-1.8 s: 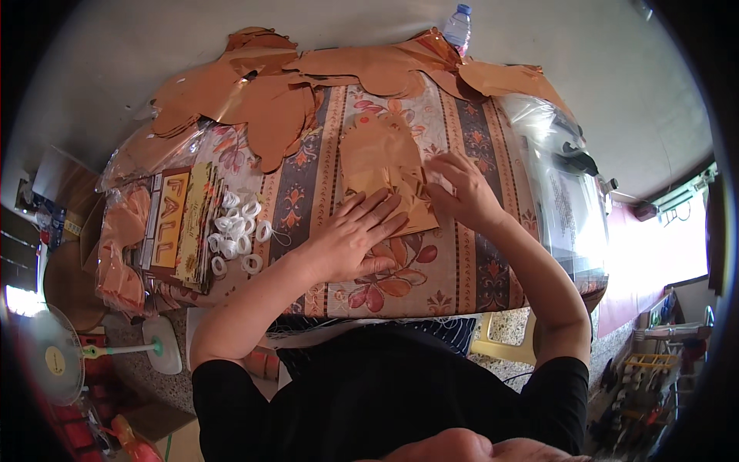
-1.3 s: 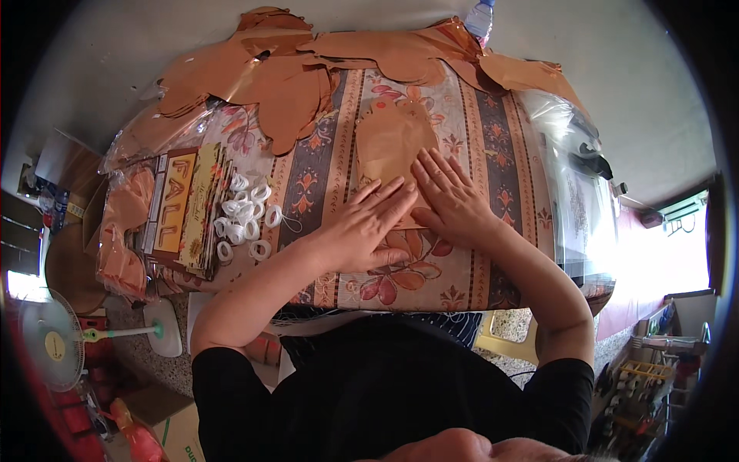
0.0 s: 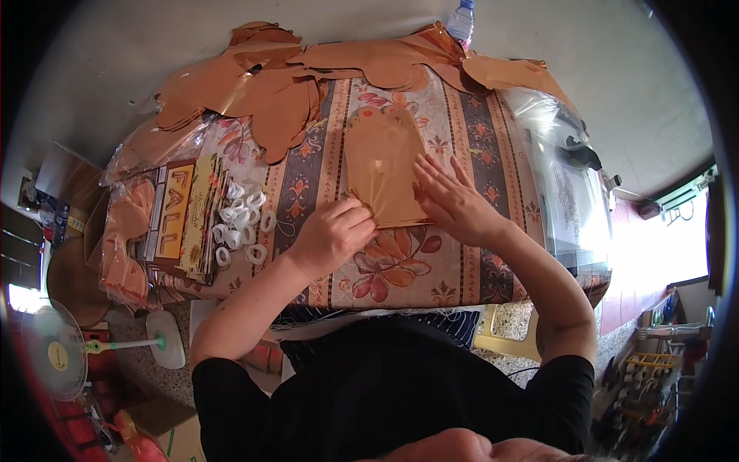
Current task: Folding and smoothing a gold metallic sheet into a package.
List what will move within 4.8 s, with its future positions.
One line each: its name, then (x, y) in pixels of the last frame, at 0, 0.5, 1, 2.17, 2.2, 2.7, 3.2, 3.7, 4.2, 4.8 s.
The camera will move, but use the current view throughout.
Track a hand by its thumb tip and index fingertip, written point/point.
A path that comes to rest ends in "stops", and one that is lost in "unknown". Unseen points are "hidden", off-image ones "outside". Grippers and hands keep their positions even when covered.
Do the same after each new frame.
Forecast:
gold metallic foil sheet: (387, 169) (388, 169) (390, 168) (393, 170) (394, 170) (398, 180) (397, 186) (406, 219) (410, 220) (399, 224)
left hand: (368, 235)/(370, 226) (370, 255)/(373, 224) (380, 201)/(381, 188) (347, 156)/(340, 150) (352, 156)/(345, 151) (361, 168)/(359, 169) (361, 173)/(357, 174) (365, 207)/(370, 193) (389, 253)/(397, 220) (390, 254)/(399, 226)
right hand: (425, 206)/(418, 163) (417, 247)/(413, 191) (414, 258)/(413, 192) (417, 159)/(421, 159) (419, 159)/(423, 159) (420, 168)/(423, 168) (422, 169)/(424, 165) (432, 196)/(429, 185) (451, 185)/(443, 175) (413, 220)/(408, 176)

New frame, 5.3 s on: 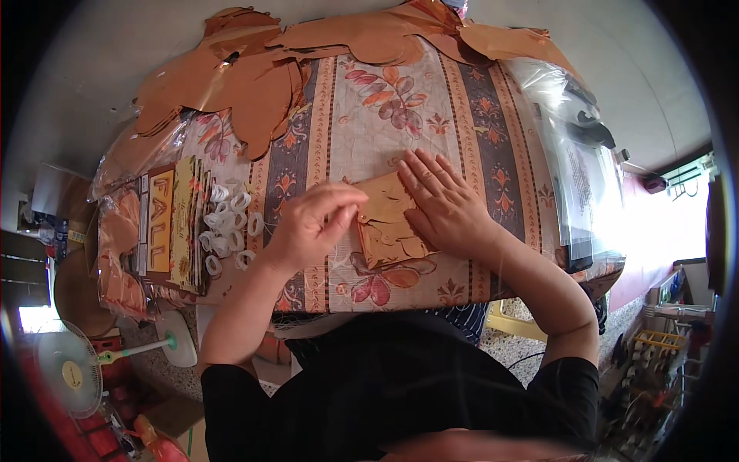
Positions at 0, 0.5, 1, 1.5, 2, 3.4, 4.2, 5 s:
left hand: (358, 213)/(368, 198) (343, 205)/(369, 181) (331, 188)/(349, 177) (405, 244)/(397, 222) (399, 233)/(406, 224) (371, 232)/(384, 188) (387, 261)/(394, 203) (387, 262)/(394, 201)

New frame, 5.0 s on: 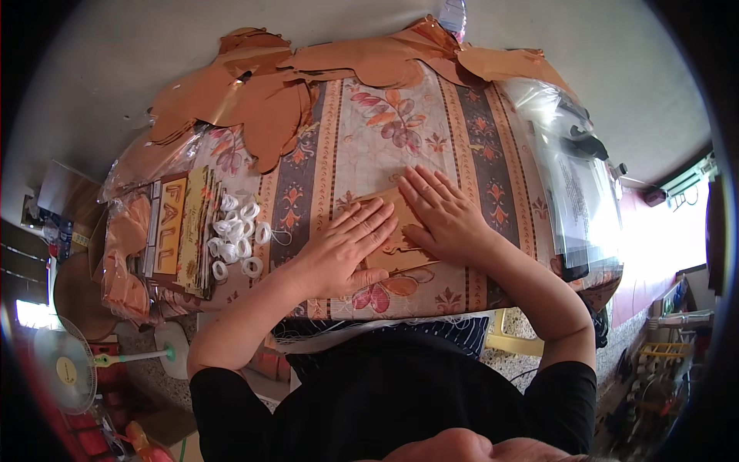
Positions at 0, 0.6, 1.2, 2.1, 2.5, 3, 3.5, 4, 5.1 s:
gold metallic foil sheet: (397, 230) (395, 228) (395, 278) (362, 171) (387, 163) (408, 149) (389, 160) (401, 156) (396, 161)
left hand: (387, 273)/(394, 216) (368, 235)/(382, 198) (369, 321)/(379, 255) (347, 212)/(355, 207) (369, 194)/(375, 188) (401, 190)/(409, 173) (534, 212)/(533, 205) (245, 174)/(233, 158) (188, 187)/(186, 188)

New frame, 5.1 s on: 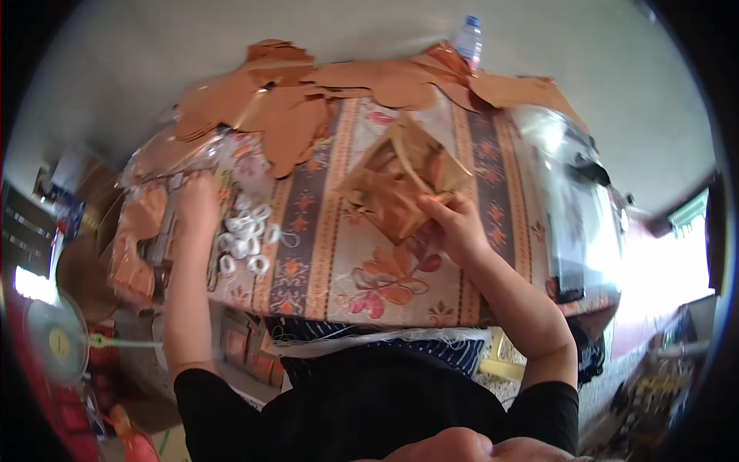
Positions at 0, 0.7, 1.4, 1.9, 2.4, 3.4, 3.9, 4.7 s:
gold metallic foil sheet: (405, 179) (401, 180) (412, 177) (423, 165) (473, 140) (449, 155) stops
grey cardboard backing sheet: hidden (143, 202) (206, 190) (124, 171) (390, 226) (401, 240) stops
coiled white ribbon: hidden hidden hidden hidden hidden (380, 227) (394, 223) (404, 239)
left hand: (208, 183)/(206, 184) (112, 181)/(105, 174) (214, 198)/(205, 193) (111, 194)/(106, 189) (350, 207)/(348, 201) (374, 228)/(375, 221) (374, 218)/(384, 209) (397, 217)/(394, 213)
right hand: (420, 197)/(417, 201) (415, 201)/(409, 199) (431, 196)/(431, 200) (446, 190)/(444, 188) (496, 173)/(492, 164) (469, 180)/(467, 180) stops

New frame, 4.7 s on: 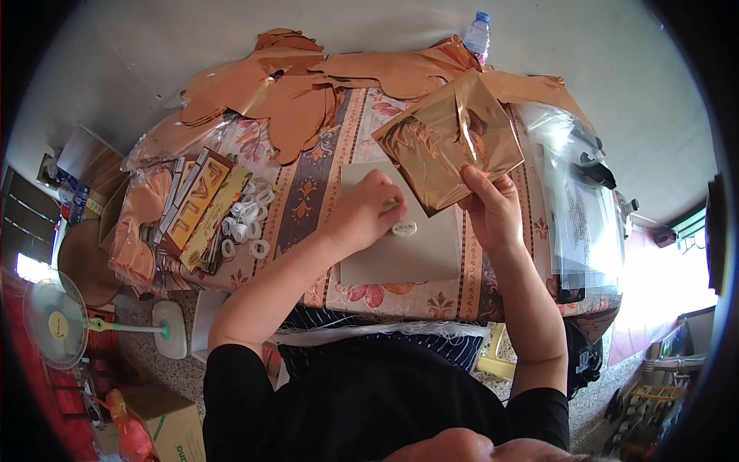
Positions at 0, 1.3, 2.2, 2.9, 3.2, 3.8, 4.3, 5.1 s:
gold metallic foil sheet: (448, 142) (423, 226) (418, 231) (413, 233) (419, 230) stops
left hand: (398, 207)/(395, 202) (374, 265)/(374, 238) (403, 267)/(400, 222) (371, 246)/(371, 215) (374, 230)/(386, 217) (378, 225)/(391, 218) (374, 228)/(387, 219) (384, 228)/(389, 213)
right hand: (471, 171)/(469, 170) (444, 227)/(451, 225) (432, 223)/(435, 179) (410, 244)/(419, 191) (414, 241)/(423, 188) unknown

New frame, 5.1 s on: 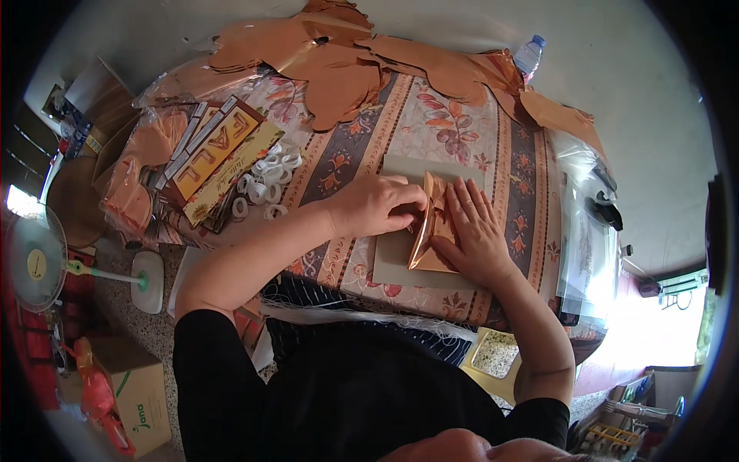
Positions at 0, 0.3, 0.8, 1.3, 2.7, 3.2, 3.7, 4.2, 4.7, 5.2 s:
gold metallic foil sheet: (445, 224) (444, 224) (443, 226) (446, 228) (434, 228) (433, 228) (434, 227) (436, 229) (431, 228) (427, 228)
left hand: (409, 218)/(417, 204) (408, 220)/(422, 192) (407, 219)/(423, 184) (408, 221)/(435, 189) (395, 223)/(405, 218) (377, 233)/(401, 220) (408, 268)/(408, 181) (426, 195)/(426, 178) (437, 178)/(429, 175) (427, 179)/(418, 170)

